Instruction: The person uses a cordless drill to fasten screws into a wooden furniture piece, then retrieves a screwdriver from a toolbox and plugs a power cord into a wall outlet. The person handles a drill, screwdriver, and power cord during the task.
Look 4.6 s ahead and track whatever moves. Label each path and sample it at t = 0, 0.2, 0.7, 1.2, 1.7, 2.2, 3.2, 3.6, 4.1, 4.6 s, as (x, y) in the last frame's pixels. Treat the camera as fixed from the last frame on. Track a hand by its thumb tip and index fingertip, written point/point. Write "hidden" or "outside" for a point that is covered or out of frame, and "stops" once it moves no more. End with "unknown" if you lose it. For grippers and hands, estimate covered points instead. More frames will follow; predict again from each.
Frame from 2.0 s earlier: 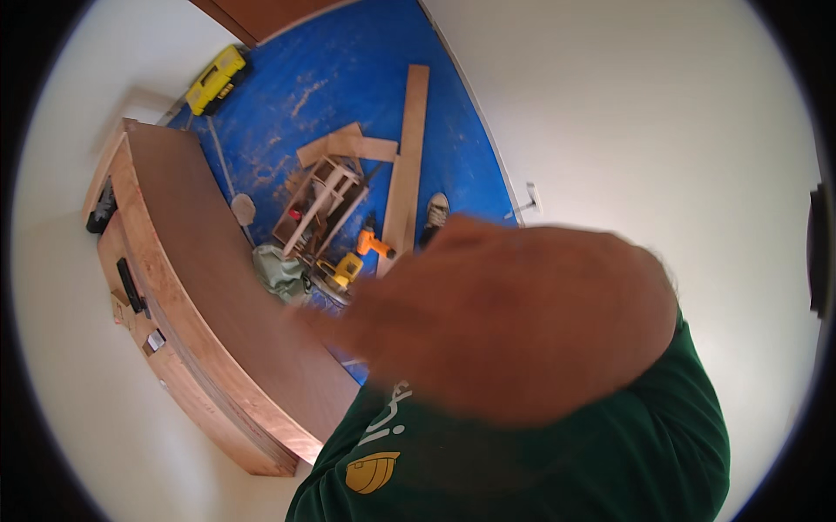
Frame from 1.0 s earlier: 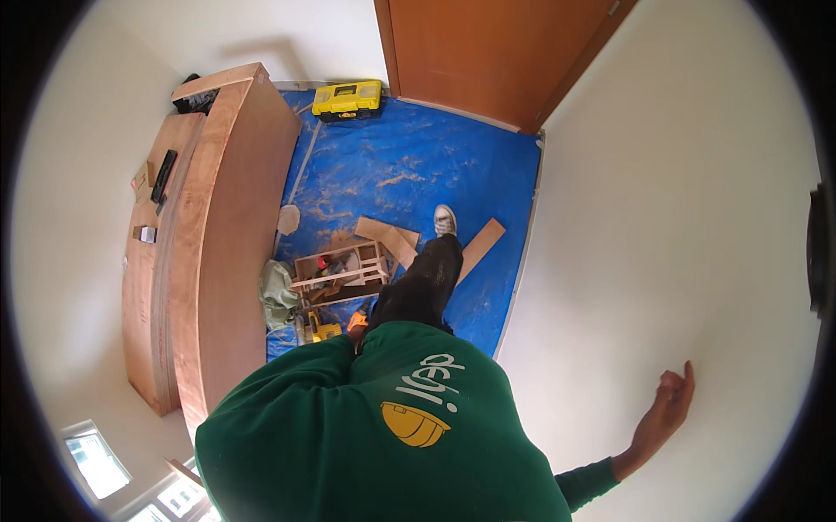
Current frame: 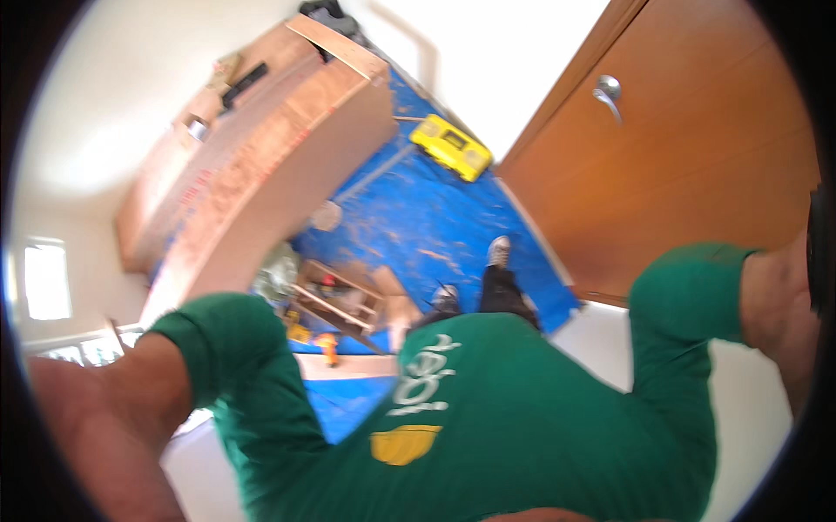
yellow and black toolbox: (451, 147) (451, 147) (451, 147) (451, 147) (451, 147) (448, 156) (433, 197) (434, 193) (438, 191) (443, 189)

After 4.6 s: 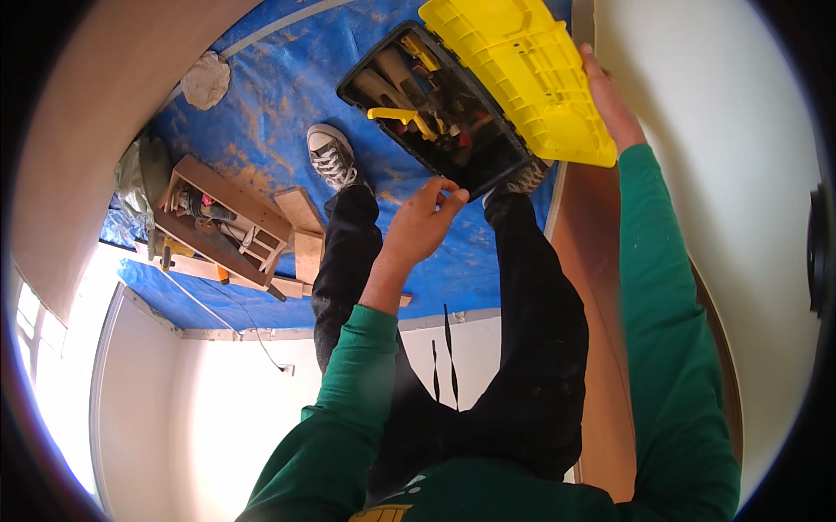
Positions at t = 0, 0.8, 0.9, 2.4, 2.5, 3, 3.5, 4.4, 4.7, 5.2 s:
yellow-handled hand riveter: (428, 102) (428, 102) (428, 102) (428, 102) (428, 102) (428, 102) (429, 123) (492, 191) (516, 213) (453, 172)
screwdriver with orange and black handle: hidden hidden hidden hidden hidden hidden (476, 164) (493, 235) (499, 245) (513, 216)
left hand: (463, 194)/(451, 189) (465, 199)/(450, 191) (466, 199)/(452, 191) (463, 185)/(447, 182) (466, 184)/(450, 181) (475, 184)/(455, 181) (465, 185)/(449, 183) (435, 184)/(416, 195) (449, 201)/(439, 214) (385, 164)/(376, 173)
right hand: (582, 47)/(570, 64) (563, 37)/(559, 42) (564, 40)/(560, 43) (446, 119)/(451, 117) (447, 114)/(448, 114) (441, 132)/(435, 127) (463, 135)/(457, 145) (491, 230)/(473, 244) (498, 242)/(485, 259) (511, 215)/(498, 235)

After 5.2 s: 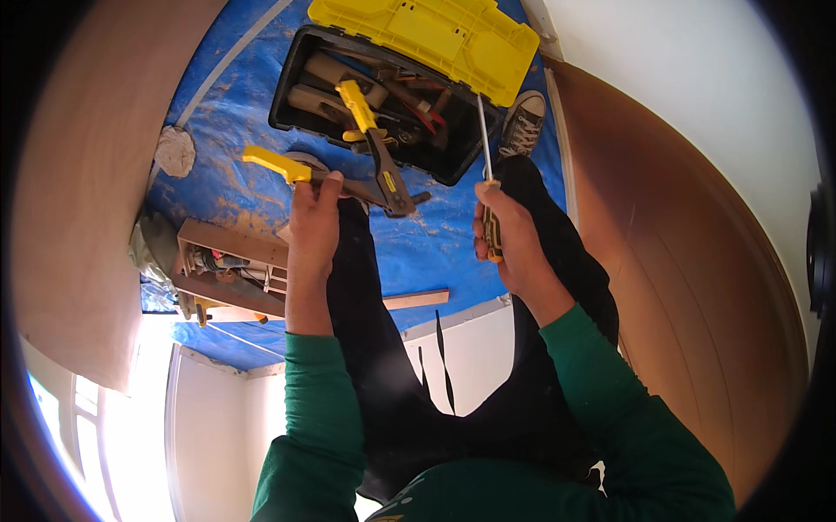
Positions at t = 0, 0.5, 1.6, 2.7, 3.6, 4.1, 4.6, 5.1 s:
yellow and black toolbox: (398, 85) (398, 85) (398, 85) (398, 85) (398, 85) (415, 93) (348, 113) (348, 113)
yellow-handled hand riveter: (359, 167) (345, 130) (378, 87) (378, 92) (387, 89) (435, 90) hidden hidden
screwdriver with orange and black handle: (490, 187) (517, 157) (523, 157) (530, 151) (505, 157) (532, 148) (607, 219) (691, 325)
left hand: (335, 175)/(335, 187) (342, 141)/(323, 144) (350, 86)/(342, 91) (351, 144)/(353, 137) (389, 138)/(386, 127) outside (339, 236)/(341, 198) (317, 334)/(325, 324)
right hand: (484, 187)/(481, 214) (505, 159)/(497, 182) (508, 161)/(506, 180) (513, 157)/(510, 174) (488, 168)/(488, 188) (513, 157)/(509, 174) (583, 229)/(576, 242) (671, 340)/(684, 334)

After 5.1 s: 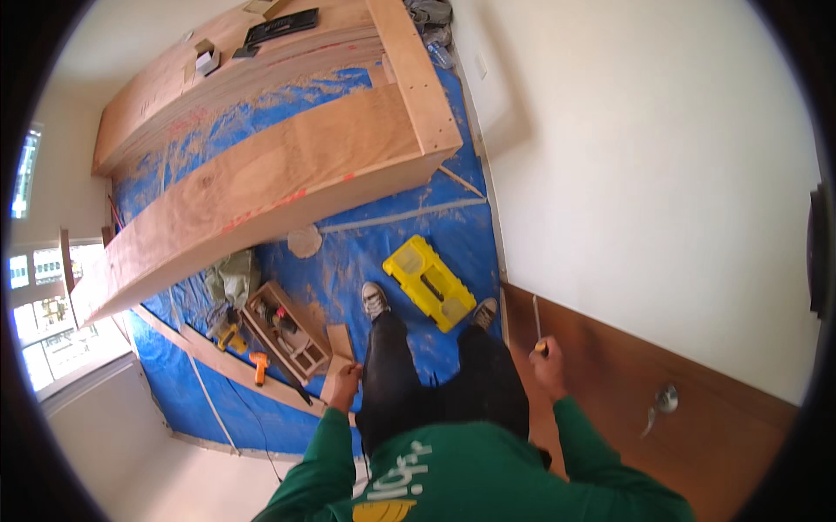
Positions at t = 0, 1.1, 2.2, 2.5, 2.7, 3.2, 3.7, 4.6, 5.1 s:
screwdriver with orange and black handle: (541, 342) (589, 222) (552, 91) (519, 49) (495, 39) outside outside outside outside
left hand: (360, 364)/(360, 367) (353, 204)/(360, 201) (379, 174)/(387, 171) (375, 185)/(380, 180) (378, 192)/(382, 184) (373, 175)/(377, 171) (379, 58)/(380, 60) (346, 27)/(343, 29) (351, 34)/(346, 34)
right hand: (535, 351)/(539, 346) (584, 224)/(577, 229) (538, 87)/(534, 95) (506, 50)/(509, 57) (490, 48)/(495, 50) outside outside outside outside

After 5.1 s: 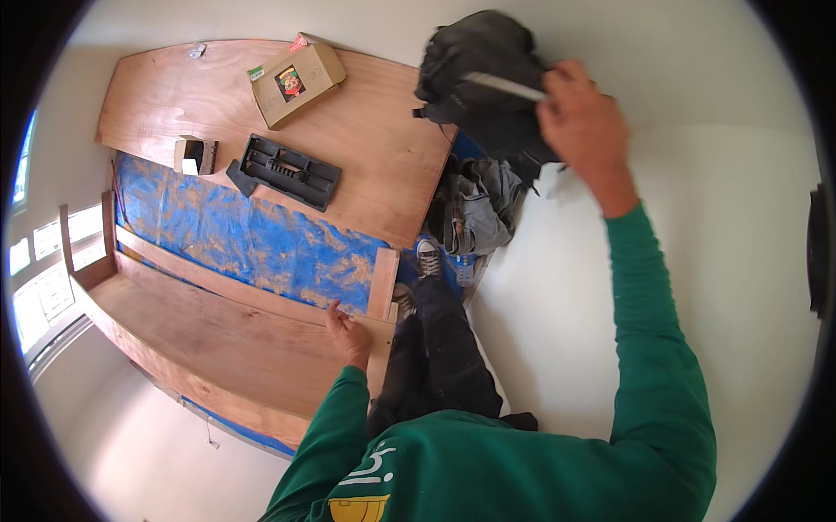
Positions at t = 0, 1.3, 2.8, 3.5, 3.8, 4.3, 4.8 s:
screwdriver with orange and black handle: (538, 97) (447, 189) (422, 250) (422, 263) (421, 261) (414, 250) (410, 218)
black backpack: (490, 91) (401, 150) (411, 150) (415, 155) (411, 156) (411, 152) (411, 145)
left hand: (341, 317)/(339, 302) (369, 203)/(370, 214) (400, 209)/(412, 232) (399, 225)/(407, 234) (399, 224)/(407, 240) (391, 213)/(398, 224) (378, 179)/(398, 200)
right hand: (548, 101)/(552, 91) (431, 200)/(436, 203) (407, 87)/(414, 75) (427, 113)/(431, 99) (412, 103)/(415, 92) (417, 100)/(420, 92) (451, 147)/(455, 149)

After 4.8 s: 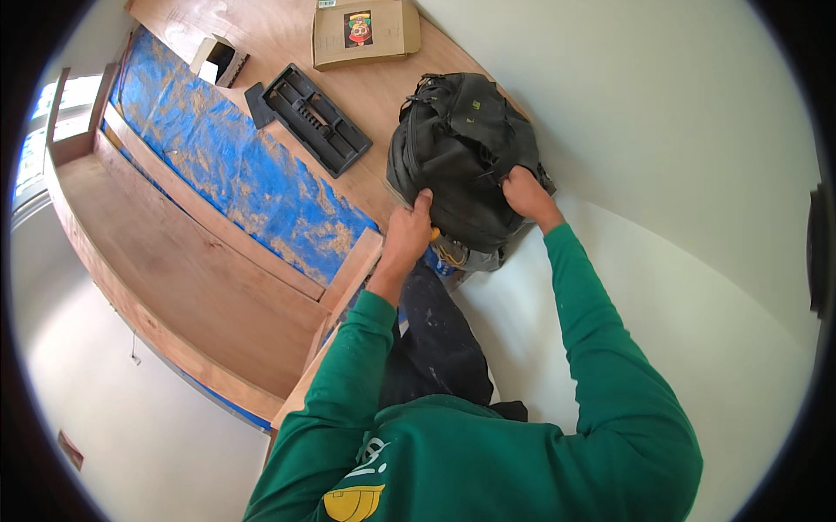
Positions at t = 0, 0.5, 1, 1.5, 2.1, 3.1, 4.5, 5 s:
screwdriver with orange and black handle: (436, 238) (446, 225) (455, 198) (466, 231) (457, 249) (451, 233) (453, 246) (432, 257)
black backpack: (462, 159) (472, 157) (484, 154) (476, 157) (474, 171) (473, 162) (476, 163) (456, 174)
white charger with coiled cord: hidden (520, 177) hidden hidden hidden (512, 148) hidden hidden
left hand: (423, 187)/(429, 211) (442, 177)/(439, 200) (466, 184)/(454, 199) (475, 224)/(462, 231) (469, 238)/(462, 242) (448, 195)/(445, 207) (459, 204)/(456, 222) (429, 211)/(427, 213)
right hand: (495, 177)/(497, 178) (527, 176)/(519, 175) (468, 113)/(465, 106) (481, 117)/(482, 117) (488, 125)/(490, 124) (515, 160)/(519, 140) (504, 115)/(511, 107) (481, 175)/(488, 162)

